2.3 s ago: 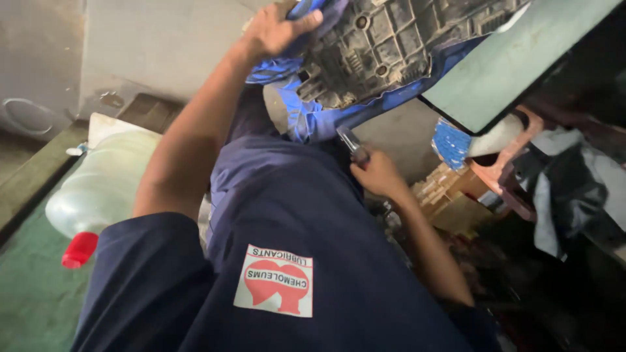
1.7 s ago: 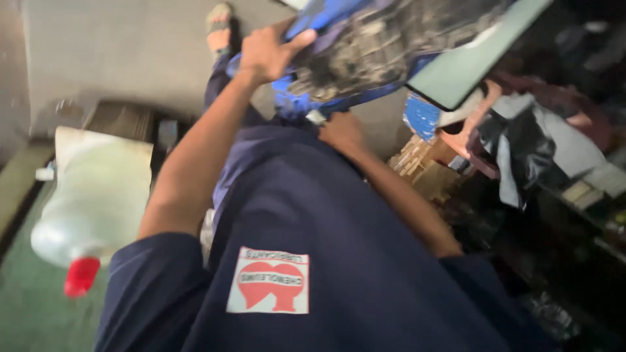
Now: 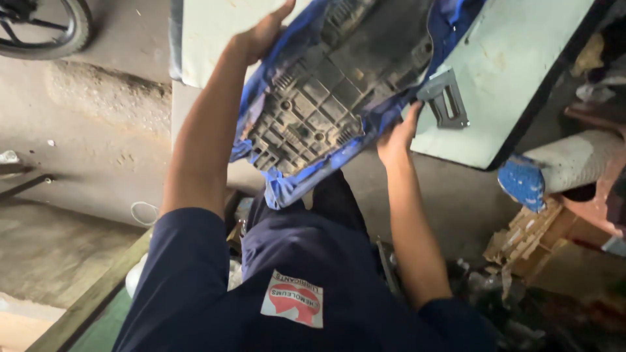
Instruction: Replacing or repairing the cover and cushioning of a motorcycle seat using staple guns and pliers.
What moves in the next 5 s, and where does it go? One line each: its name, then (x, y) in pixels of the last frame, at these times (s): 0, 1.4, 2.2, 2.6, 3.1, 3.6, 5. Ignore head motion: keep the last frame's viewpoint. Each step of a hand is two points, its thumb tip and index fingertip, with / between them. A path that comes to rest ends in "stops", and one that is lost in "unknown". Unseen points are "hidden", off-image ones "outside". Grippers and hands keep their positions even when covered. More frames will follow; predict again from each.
motorcycle seat with blue cover: (347, 78) (290, 97) (301, 82) (265, 80) (246, 77) (273, 60) (240, 78)
metal staple gun with red handle: (442, 101) (442, 101) (431, 75) (391, 95) (338, 154) (360, 142) (177, 145)
left hand: (290, 5)/(311, 45) (327, 125)/(348, 115) (196, 188)/(219, 169) (197, 179)/(204, 174) (201, 175)/(205, 174) (234, 170)/(232, 163) (219, 154)/(214, 153)
right hand: (418, 104)/(389, 99) (282, 109)/(287, 74) (408, 95)/(441, 74) (383, 108)/(399, 98) (343, 158)/(350, 159) (364, 141)/(370, 142) (202, 156)/(205, 155)

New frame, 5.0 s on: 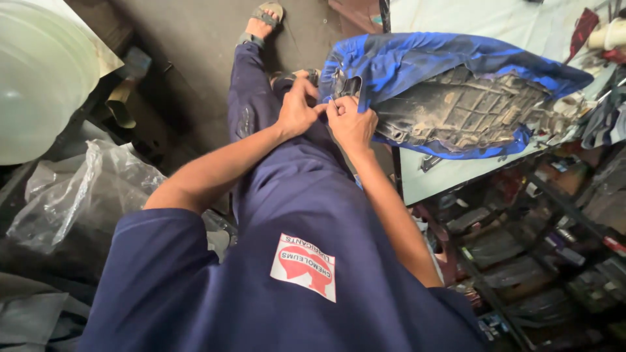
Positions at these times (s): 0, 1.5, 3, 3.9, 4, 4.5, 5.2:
motorcycle seat with blue cover: (450, 100) (452, 97) (469, 133) (498, 130) (504, 129) (478, 106) (480, 121)
metal staple gun with red handle: (349, 90) (380, 181) (345, 191) (434, 201) (449, 198) (503, 194) (503, 194)
blue and white utility knife: (521, 154) (521, 154) (521, 154) (521, 154) (521, 154) (521, 154) (501, 191)
left hand: (326, 103)/(313, 91) (326, 96)/(332, 86) (357, 104)/(373, 102) (451, 107)/(449, 95) (477, 105)/(474, 91) (483, 73)/(474, 51) (438, 109)/(452, 86)
right hand: (330, 102)/(335, 107) (372, 189)/(372, 180) (331, 190)/(336, 190) (405, 183)/(401, 187) (418, 182)/(414, 184) (497, 162)/(496, 167) (484, 186)/(484, 179)

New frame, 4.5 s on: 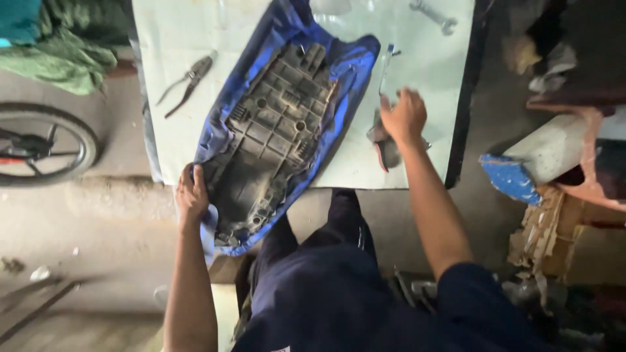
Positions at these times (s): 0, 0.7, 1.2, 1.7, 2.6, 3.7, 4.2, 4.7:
motorcycle seat with blue cover: (279, 132) (295, 132) (302, 138) (312, 135) (327, 138) (305, 129) (302, 129) (294, 128)
blue and white utility knife: (385, 70) (384, 135) (276, 239) (309, 255) (310, 246) (304, 221) (304, 228) (305, 227)
left hand: (197, 168)/(192, 163) (229, 202)/(218, 182) (236, 202)/(236, 211) (282, 222)/(279, 209) (328, 212)/(326, 204) (316, 204)/(318, 199) (313, 209)/(315, 205) (313, 208)/(314, 200)
right hand: (381, 100)/(397, 96) (382, 146)/(376, 139) (290, 243)/(282, 242) (314, 261)/(307, 267) (307, 251)/(309, 249) (294, 232)/(300, 227) (298, 238)/(300, 234) (298, 235)/(305, 227)

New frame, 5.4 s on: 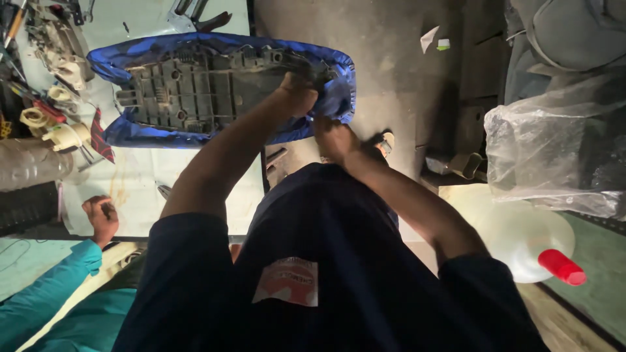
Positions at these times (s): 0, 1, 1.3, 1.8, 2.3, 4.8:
motorcycle seat with blue cover: (223, 93) (227, 90) (225, 81) (220, 63) (234, 33) hidden
blue and white utility knife: (314, 117) (341, 114) (337, 116) (311, 92) (324, 88) outside
left hand: (308, 102)/(311, 96) (296, 108)/(296, 105) (294, 97)/(291, 93) (296, 84)/(302, 80) (307, 66)/(308, 59) unknown
right hand: (320, 132)/(319, 123) (336, 128)/(335, 117) (329, 121)/(334, 116) (310, 96)/(312, 95) (324, 88)/(328, 86) outside

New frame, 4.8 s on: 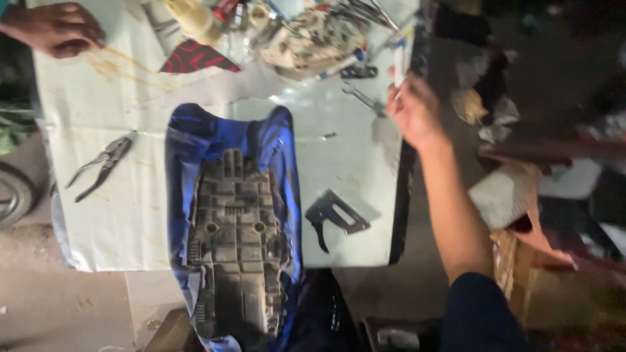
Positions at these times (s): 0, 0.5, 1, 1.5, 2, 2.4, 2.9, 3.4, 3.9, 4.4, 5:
motorcycle seat with blue cover: hidden (250, 225) (307, 243) (229, 266) (222, 249) (224, 277) (217, 265) (211, 263) (215, 253) (213, 255) (216, 265)
blue and white utility knife: (399, 70) (370, 272) (371, 294) (358, 223) (350, 230) (338, 308) (322, 303) (317, 297) (320, 301) (325, 292) (335, 301)
right hand: (403, 84)/(394, 75) (373, 290)/(364, 289) (372, 290)/(364, 294) (362, 234)/(362, 238) (359, 246)/(354, 242) (338, 313)/(343, 309) (327, 311)/(328, 304) (330, 309)/(322, 297) (333, 314)/(327, 300) (337, 303)/(331, 289) (348, 314)/(343, 299)

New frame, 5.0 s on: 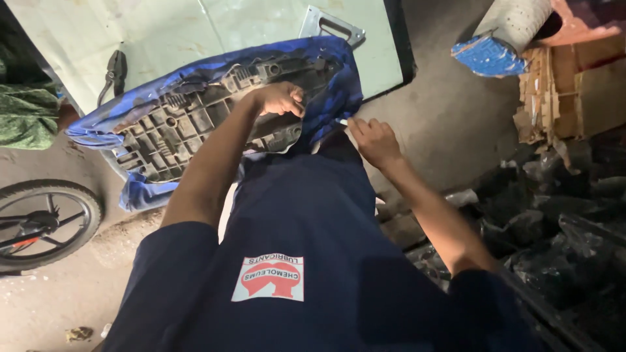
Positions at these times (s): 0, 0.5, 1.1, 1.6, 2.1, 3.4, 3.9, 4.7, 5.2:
motorcycle seat with blue cover: (220, 112) (218, 113) (221, 113) (219, 112) (222, 111) (230, 113) (244, 107) (253, 100) (266, 100)
blue and white utility knife: (342, 122) (337, 119) (330, 115) (357, 112) (346, 116) (370, 114) (355, 113) (363, 113) (361, 115)
left hand: (302, 116)/(295, 103) (302, 111)/(289, 97) (298, 106)/(312, 102) (297, 106)/(313, 98) (315, 108)/(316, 104) (304, 92)/(299, 82) (323, 106)/(314, 104) (340, 102)/(338, 91) (346, 89)/(346, 82)
right hand: (358, 132)/(349, 118) (352, 129)/(343, 115) (341, 127)/(337, 114) (368, 124)/(361, 112) (349, 122)/(351, 111) (367, 120)/(367, 111) (357, 114)/(355, 115) (363, 119)/(362, 105) (361, 118)/(364, 103)

